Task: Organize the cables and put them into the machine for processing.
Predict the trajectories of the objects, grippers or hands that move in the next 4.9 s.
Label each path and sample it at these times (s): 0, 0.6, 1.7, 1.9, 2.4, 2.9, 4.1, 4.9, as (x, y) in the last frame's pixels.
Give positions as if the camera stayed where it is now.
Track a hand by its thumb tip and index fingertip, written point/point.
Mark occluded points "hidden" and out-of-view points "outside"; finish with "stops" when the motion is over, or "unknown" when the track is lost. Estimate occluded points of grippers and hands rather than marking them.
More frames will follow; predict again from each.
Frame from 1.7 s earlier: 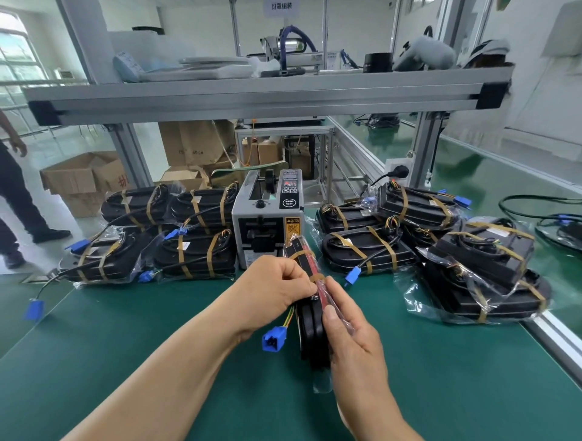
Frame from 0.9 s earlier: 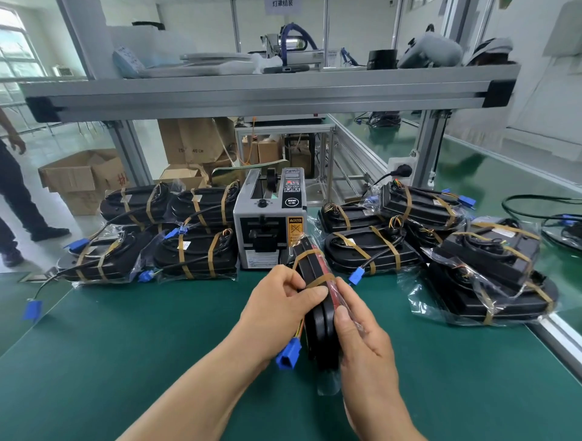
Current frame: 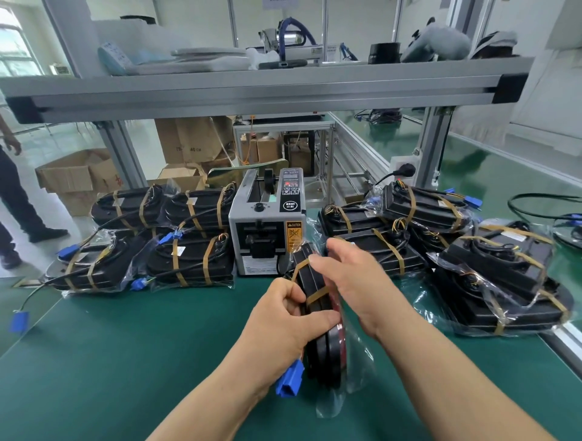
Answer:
black taped lamp unit with cable and blue connector: (320, 318) (319, 316) (319, 320) (320, 319) (319, 320) (320, 321) (332, 313) (337, 307)
left hand: (340, 318)/(308, 305) (259, 234)/(260, 240) (305, 248)/(299, 253) (306, 248)/(299, 253) (307, 243)/(302, 251) (315, 252)/(301, 249) (313, 253)/(316, 249) (251, 243)/(255, 247)
right hand: (305, 258)/(307, 246) (299, 260)/(298, 271) (295, 266)/(292, 267) (295, 266)/(293, 266) (296, 265)/(293, 265) (295, 270)/(288, 259) (329, 304)/(325, 250) (346, 286)/(336, 247)

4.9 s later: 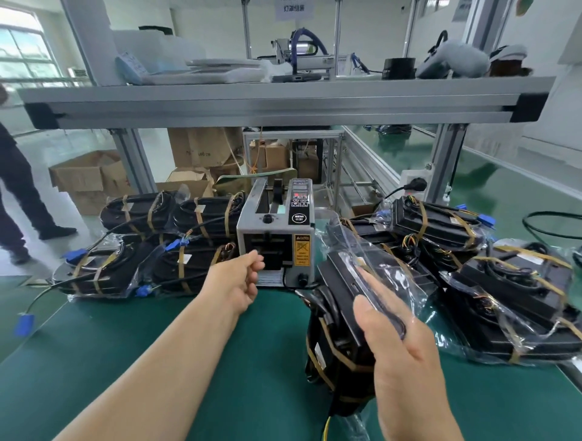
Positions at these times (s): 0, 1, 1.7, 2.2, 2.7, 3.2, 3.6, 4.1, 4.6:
black taped lamp unit with cable and blue connector: (347, 332) (339, 335) (332, 335) (330, 337) (329, 338) (335, 336) (335, 319) (334, 326) (325, 349)
left hand: (258, 254)/(262, 258) (348, 272)/(335, 281) (339, 288)/(325, 296) (330, 290)/(322, 283) (342, 291)/(318, 272) (344, 295)/(314, 262) (338, 293)/(323, 257) (331, 316)/(328, 273) (343, 403)/(347, 349)
right hand: (358, 310)/(348, 268) (381, 298)/(344, 260) (367, 303)/(335, 262) (363, 306)/(325, 267) (364, 308)/(324, 266) (369, 313)/(332, 270) (367, 314)/(344, 267) (336, 332)/(339, 295) (336, 361)/(340, 312)

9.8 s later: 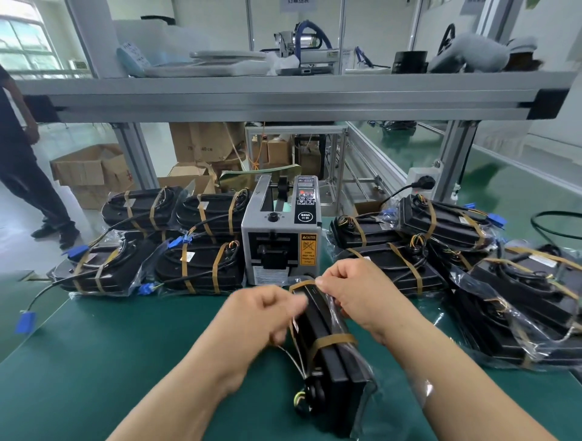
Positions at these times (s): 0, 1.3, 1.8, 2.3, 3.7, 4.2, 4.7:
black taped lamp unit with cable and blue connector: (329, 355) (324, 355) (322, 356) (319, 356) (319, 353) (325, 354) (342, 355)
left hand: (313, 300)/(300, 315) (310, 284)/(301, 287) (308, 288)/(300, 291) (308, 290)/(301, 293) (311, 286)/(310, 278) (312, 282)/(314, 277) (313, 310)/(319, 285)
right hand: (315, 278)/(323, 292) (311, 278)/(319, 290) (310, 280)/(317, 292) (308, 281)/(314, 292) (319, 280)/(323, 288) (316, 274)/(329, 287) (331, 276)/(327, 277)

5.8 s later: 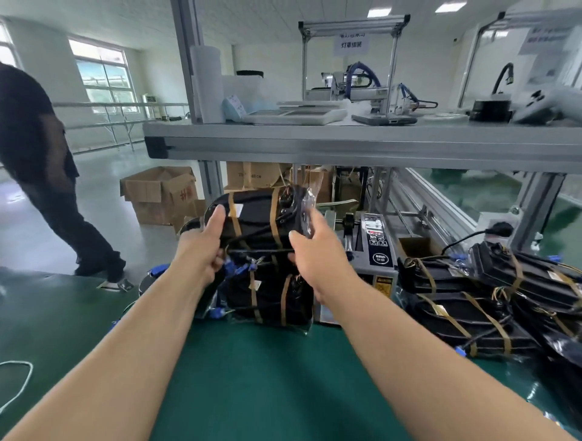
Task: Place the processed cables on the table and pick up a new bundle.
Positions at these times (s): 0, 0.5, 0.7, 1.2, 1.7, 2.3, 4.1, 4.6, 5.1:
black taped lamp unit with cable and blue connector: (259, 218) (276, 224) stops
black taped lamp unit with cable and blue connector: (566, 341) (566, 341) (566, 341) (566, 341) (566, 341) outside (454, 406) (465, 398) (431, 399)
left hand: (222, 206)/(224, 237) (246, 216)/(247, 227) (253, 220)/(237, 222) (244, 217)/(229, 223) (256, 217)/(242, 214) outside/(580, 318) (543, 440)/(470, 407) outside/(495, 439) (429, 306)/(447, 311)
right hand: (292, 231)/(301, 205) (294, 236)/(296, 235) (290, 249)/(313, 213) (282, 243)/(313, 209) (313, 276)/(314, 240) outside (440, 425)/(441, 339) unknown

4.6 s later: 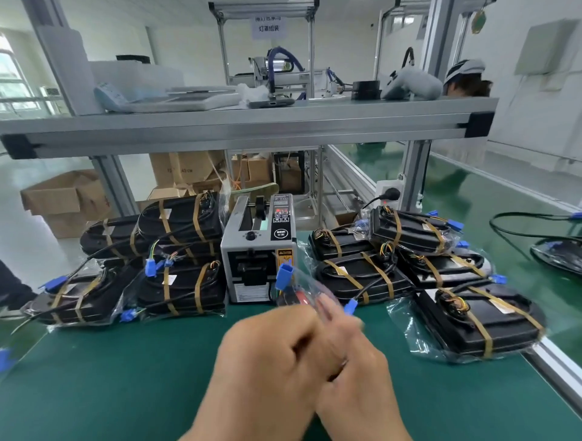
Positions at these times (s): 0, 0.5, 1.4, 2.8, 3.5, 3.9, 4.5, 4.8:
black taped lamp unit with cable and blue connector: (307, 332) (311, 341) (332, 327) (336, 331) (335, 331) (332, 336) (298, 322) (298, 360)
left hand: (364, 333)/(317, 357) (295, 265)/(304, 266) (253, 260)/(254, 269) (328, 288)/(315, 299) (319, 285)/(312, 284) (308, 282)/(313, 279) (290, 282)/(274, 272) (309, 386)/(283, 332)

